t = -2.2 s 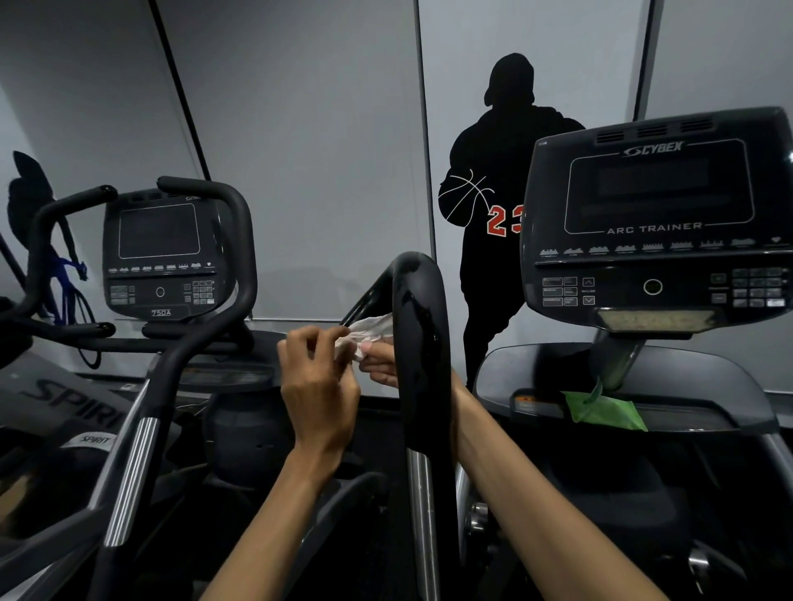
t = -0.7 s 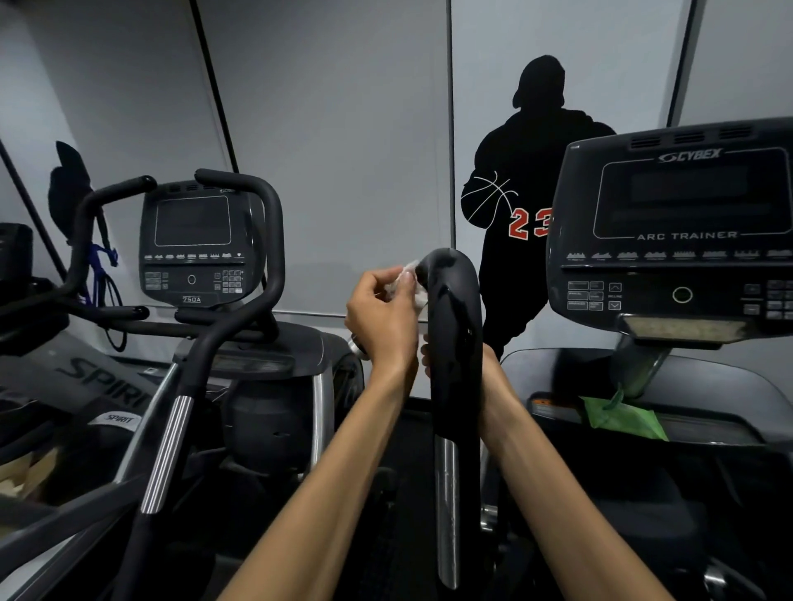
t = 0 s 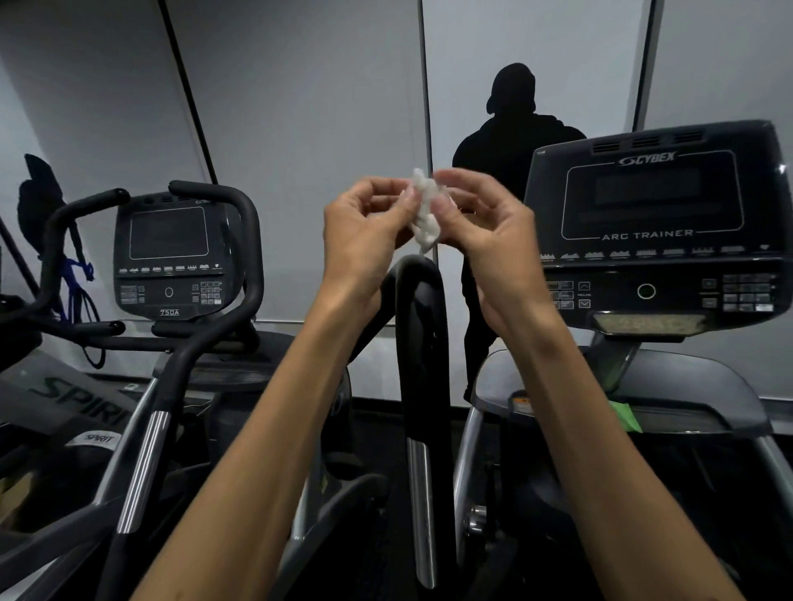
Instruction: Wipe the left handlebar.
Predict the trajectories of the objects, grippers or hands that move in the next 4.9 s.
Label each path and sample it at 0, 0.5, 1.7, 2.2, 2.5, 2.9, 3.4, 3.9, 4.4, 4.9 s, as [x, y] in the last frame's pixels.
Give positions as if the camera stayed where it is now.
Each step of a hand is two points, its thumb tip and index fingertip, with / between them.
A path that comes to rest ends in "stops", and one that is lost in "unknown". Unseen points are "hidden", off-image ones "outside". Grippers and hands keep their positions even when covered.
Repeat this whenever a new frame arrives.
crumpled white wipe: [425, 211] [422, 250] [440, 265] [437, 279] [440, 265] [417, 242] [424, 282] [441, 255] [398, 250] [389, 288]
left hand: [413, 192]/[415, 196] [365, 238]/[381, 247] [389, 221]/[407, 236] [389, 230]/[406, 244] [388, 235]/[406, 247] [379, 237]/[391, 243] [384, 234]/[396, 244] [386, 237]/[398, 246] [354, 257]/[365, 256] [352, 255]/[362, 252]
right hand: [432, 203]/[435, 184] [415, 250]/[413, 252] [434, 271]/[438, 260] [423, 298]/[431, 288] [425, 282]/[426, 266] [423, 250]/[413, 245] [425, 279]/[417, 268] [433, 262]/[423, 246] [427, 251]/[396, 252] [385, 260]/[385, 268]

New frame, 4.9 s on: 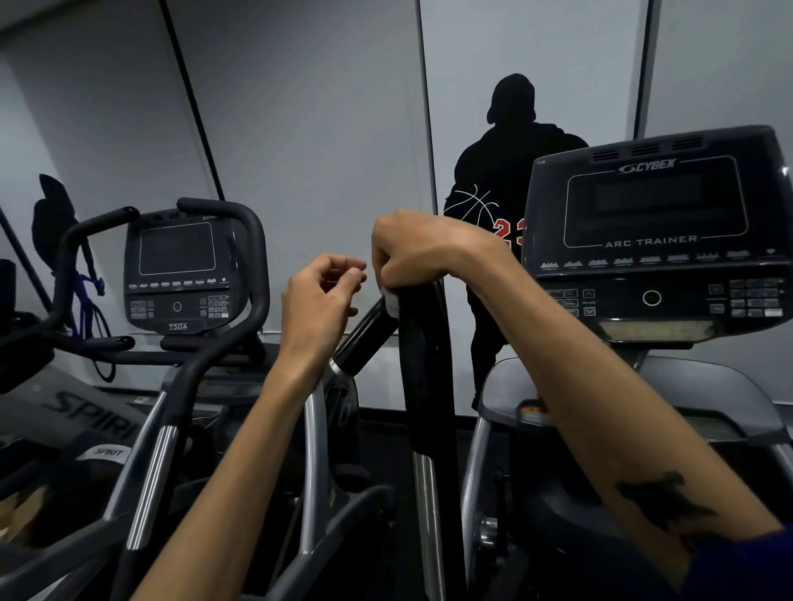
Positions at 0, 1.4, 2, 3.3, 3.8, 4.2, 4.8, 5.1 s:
crumpled white wipe: [392, 301] [435, 309] [407, 321] [432, 295] [451, 324] [447, 300] [459, 307] [466, 311]
left hand: [355, 269]/[364, 266] [388, 256]/[399, 262] [383, 250]/[398, 257] [398, 271]/[411, 269] [405, 266]/[418, 269] [422, 277]/[434, 277] [410, 284]/[429, 282] [412, 285]/[429, 285]
right hand: [388, 274]/[387, 281] [453, 302]/[432, 299] [426, 311]/[395, 313] [432, 292]/[427, 278] [440, 349]/[450, 333] [437, 327]/[445, 308] [419, 331]/[425, 308] [464, 325]/[476, 300]

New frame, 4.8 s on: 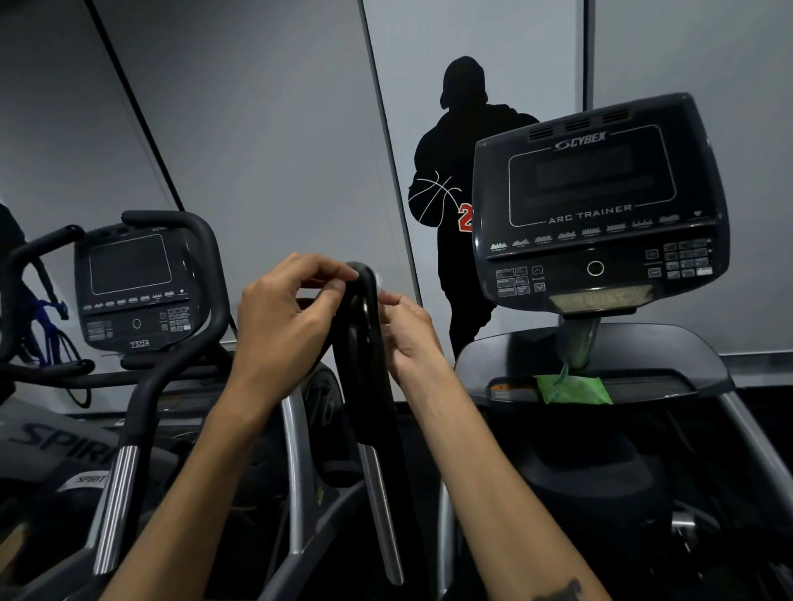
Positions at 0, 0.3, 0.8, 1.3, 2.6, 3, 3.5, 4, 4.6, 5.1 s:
crumpled white wipe: [393, 297] [399, 300] [344, 268] [319, 301] [319, 296] [334, 280] [325, 316] [330, 324] [330, 309] [352, 322]
left hand: [338, 280]/[355, 276] [339, 280]/[355, 279] [356, 263]/[360, 245] [328, 289]/[327, 296] [320, 283]/[308, 284] [333, 283]/[330, 282] [333, 328]/[331, 325] [347, 358]/[342, 342] [334, 324]/[333, 319] [323, 334]/[332, 331]
right hand: [365, 324]/[368, 301] [400, 314]/[406, 289] [387, 267]/[370, 257] [398, 291]/[387, 281] [373, 295]/[362, 285] [382, 297]/[371, 288] [399, 304]/[388, 295] [386, 301]/[375, 294] [383, 312]/[372, 305] [401, 316]/[388, 308]

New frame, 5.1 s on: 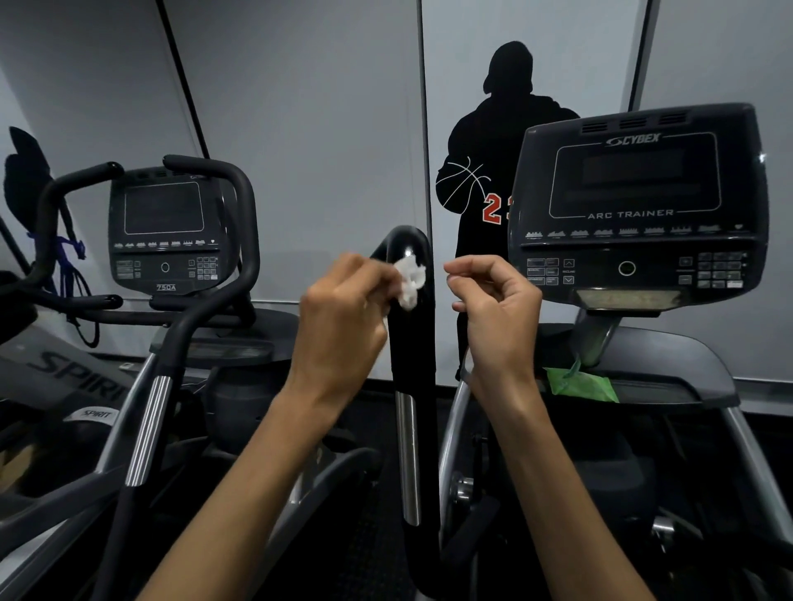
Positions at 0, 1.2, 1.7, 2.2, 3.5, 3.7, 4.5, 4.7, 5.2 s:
crumpled white wipe: [408, 279] [433, 269] [433, 266] [426, 260] [407, 293] [407, 229] [424, 290] [431, 326] [448, 271]
left hand: [379, 287]/[389, 285] [436, 275]/[430, 250] [386, 287]/[395, 270] [401, 273]/[405, 253] [362, 272]/[380, 261] [361, 266]/[375, 255] [392, 278]/[396, 258] [384, 282]/[394, 264] [422, 304]/[432, 259]
right hand: [453, 280]/[445, 270] [430, 289]/[445, 252] [430, 255]/[431, 237] [413, 254]/[413, 243] [421, 294]/[407, 281] [405, 222]/[403, 217] [415, 278]/[418, 269] [420, 316]/[423, 305] [440, 259]/[441, 259]

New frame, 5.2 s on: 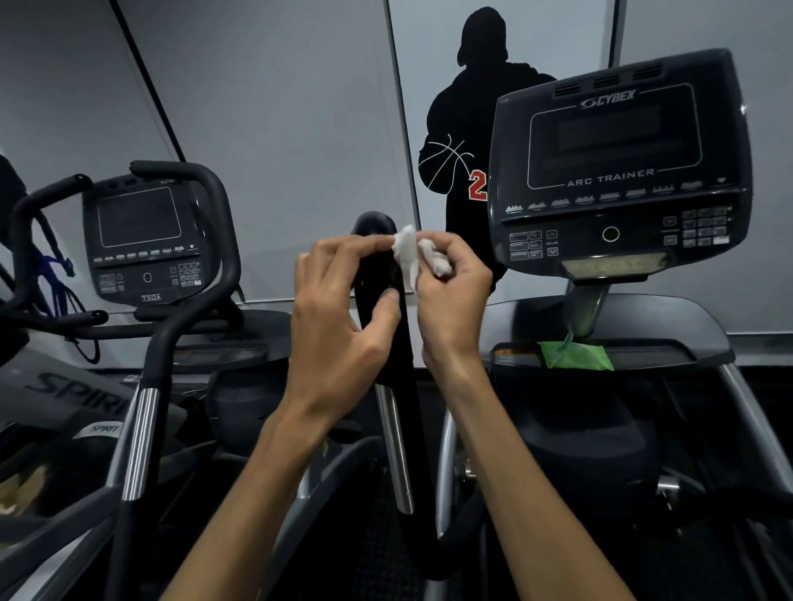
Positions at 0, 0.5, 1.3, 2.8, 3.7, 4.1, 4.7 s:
crumpled white wipe: [416, 255] [420, 294] [414, 293] [424, 326] [415, 364] [426, 340] [351, 305]
left hand: [389, 293]/[393, 245] [356, 302]/[368, 248] [367, 293]/[378, 256] [380, 300]/[376, 266] [377, 301]/[376, 265] [378, 302]/[379, 266] [337, 301]/[341, 271]
right hand: [407, 243]/[407, 243] [404, 298]/[402, 291] [402, 298]/[404, 295] [411, 320]/[412, 315] [410, 358]/[408, 355] [413, 330]/[419, 328] [361, 305]/[356, 295]

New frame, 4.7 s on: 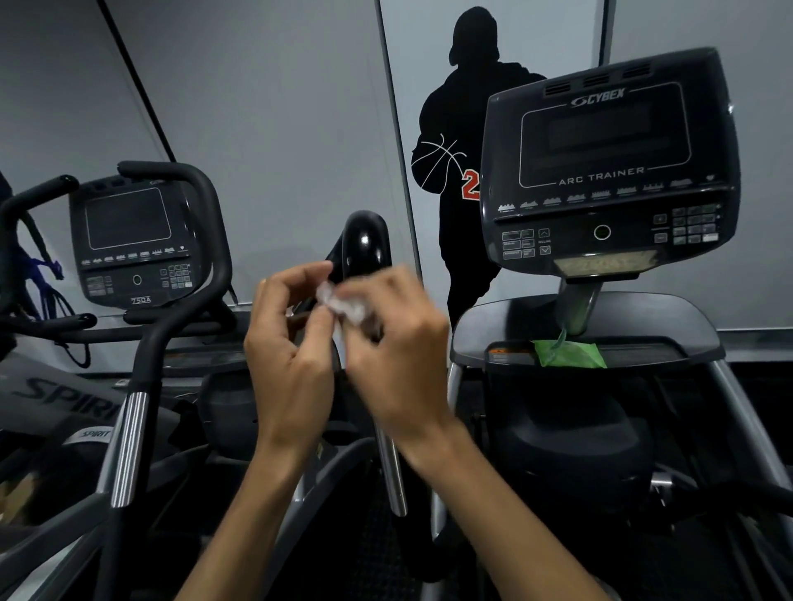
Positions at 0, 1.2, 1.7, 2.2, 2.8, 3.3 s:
crumpled white wipe: [342, 305] [390, 334] [396, 311] [393, 313] [377, 320] [397, 336]
left hand: [328, 301]/[331, 270] [374, 334]/[370, 312] [374, 317]/[371, 295] [360, 315]/[364, 306] [349, 323]/[350, 319] [386, 347]/[394, 347]
right hand: [352, 305]/[347, 295] [418, 306]/[395, 328] [420, 304]/[407, 314] [418, 309]/[402, 320] [427, 318]/[403, 330] [436, 317]/[417, 331]

